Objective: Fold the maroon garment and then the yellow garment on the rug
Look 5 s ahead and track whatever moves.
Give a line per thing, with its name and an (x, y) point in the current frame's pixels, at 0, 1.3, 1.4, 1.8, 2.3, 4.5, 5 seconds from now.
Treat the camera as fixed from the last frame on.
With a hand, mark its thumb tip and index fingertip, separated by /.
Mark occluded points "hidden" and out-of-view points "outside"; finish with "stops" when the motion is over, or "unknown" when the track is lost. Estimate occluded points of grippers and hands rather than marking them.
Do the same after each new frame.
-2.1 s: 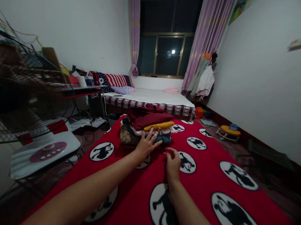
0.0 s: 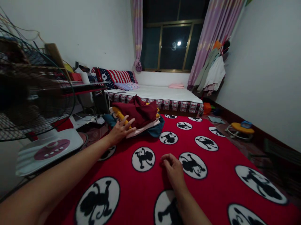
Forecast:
maroon sweatshirt: (139, 111) (134, 115) (136, 137) (132, 192) (219, 213) outside outside
stack of folded yellow, pink and teal clothes: (139, 126) (128, 123) stops
left hand: (127, 131)/(136, 130) (130, 120)/(130, 117) (145, 158)/(144, 156) (131, 190)/(135, 166) outside/(175, 187) (158, 201)/(161, 191) outside
right hand: (164, 160)/(161, 160) (172, 151)/(169, 149) (178, 148)/(173, 142) (155, 172)/(155, 168) (226, 153)/(224, 141) outside (226, 216)/(232, 176)

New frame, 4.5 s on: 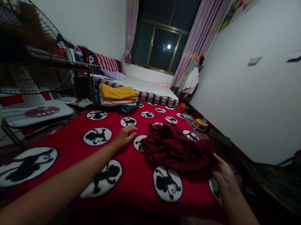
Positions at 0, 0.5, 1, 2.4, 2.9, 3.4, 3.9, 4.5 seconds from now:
maroon sweatshirt: (176, 150) (174, 149) (179, 143) (148, 133) (142, 132) (140, 129) (143, 130) (142, 147)
left hand: (137, 133)/(139, 131) (165, 168)/(165, 144) (149, 137)/(153, 139) (114, 117)/(112, 118) (141, 154)/(146, 148) (99, 111)/(101, 114) (124, 143)/(133, 138) (102, 151)/(107, 151)
right hand: (213, 151)/(209, 150) (169, 140)/(176, 124) (190, 122)/(190, 118) (142, 170)/(138, 165) (166, 139)/(166, 131) (181, 146)/(178, 139) (183, 142)/(178, 139) (194, 147)/(192, 141)

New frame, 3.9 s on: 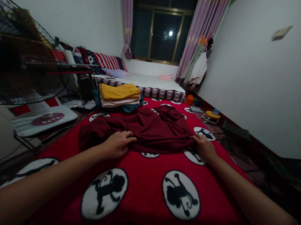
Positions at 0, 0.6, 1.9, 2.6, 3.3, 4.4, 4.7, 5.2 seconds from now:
maroon sweatshirt: (148, 131) (147, 155) (149, 164) (152, 164) (159, 125) (163, 133) (163, 145) (160, 141)
left hand: (128, 148)/(138, 141) (101, 164)/(107, 163) (128, 122)/(129, 122) (122, 133)/(123, 135) (140, 131)/(141, 128) (112, 130)/(118, 133) (123, 151)/(127, 155) (151, 123)/(150, 118)
right hand: (195, 142)/(188, 138) (210, 149)/(207, 142) unknown

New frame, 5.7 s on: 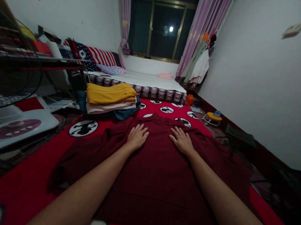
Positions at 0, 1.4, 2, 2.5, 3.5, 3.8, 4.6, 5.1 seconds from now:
maroon sweatshirt: (158, 164) (158, 164) (158, 164) (158, 164) (153, 156) (155, 156) (176, 160) (168, 163)
left hand: (148, 132)/(147, 128) (160, 128)/(156, 121) (158, 129)/(157, 123) (137, 132)/(136, 126) (75, 158)/(77, 153) (52, 126)/(51, 135) (116, 169)/(119, 144) (99, 177)/(98, 177)
right hand: (170, 136)/(171, 129) (179, 124)/(184, 122) (168, 138)/(172, 130) (190, 152)/(189, 142) (159, 149)/(156, 146) (165, 148)/(160, 146) (151, 159)/(147, 157) (170, 133)/(173, 133)

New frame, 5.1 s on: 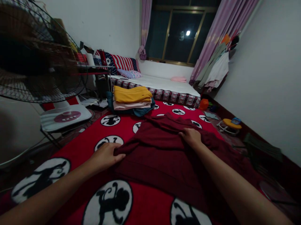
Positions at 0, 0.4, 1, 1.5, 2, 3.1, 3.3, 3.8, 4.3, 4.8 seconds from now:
maroon sweatshirt: (176, 153) (193, 159) (186, 154) (185, 152) (184, 150) (193, 156) (194, 158) (193, 161) (200, 165) (188, 156)
left hand: (124, 154)/(123, 154) (157, 154)/(159, 153) (169, 178)/(171, 178) (174, 182)/(175, 181) (180, 178)/(184, 176) (183, 194)/(181, 190) (179, 158)/(181, 154) (176, 155)/(174, 141) stops
right hand: (180, 131)/(183, 132) (203, 115)/(207, 117) (168, 123)/(170, 119) (173, 120)/(174, 120) (168, 114)/(169, 114) (202, 129)/(200, 127) (181, 134)/(181, 131) (203, 153)/(200, 149) (224, 148)/(224, 152) (165, 116)/(167, 115)

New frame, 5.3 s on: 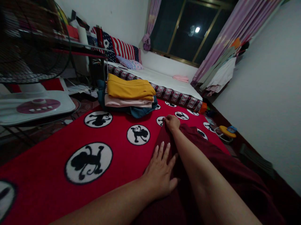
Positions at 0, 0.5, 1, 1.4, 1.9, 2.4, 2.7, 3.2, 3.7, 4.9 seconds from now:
maroon sweatshirt: (190, 178) (199, 189) (211, 195) (207, 192) (204, 197) (201, 192) (197, 194) (199, 192) (193, 188) (197, 191)
left hand: (180, 181)/(178, 154) (181, 179)/(172, 151) (178, 176)/(173, 153) (177, 175)/(173, 153) (166, 150)/(163, 134) (157, 142)/(155, 130) (149, 134)/(146, 124) (147, 125)/(146, 118) (141, 130)/(140, 125) (197, 142)/(195, 140)
right hand: (164, 117)/(165, 117) (175, 138)/(174, 130) (245, 170)/(240, 164) (264, 193)/(257, 182) (231, 154)/(222, 143) (195, 165)/(188, 159) (183, 163)/(177, 162) (184, 162)/(179, 161) (189, 165)/(183, 162) (203, 167)/(203, 173)

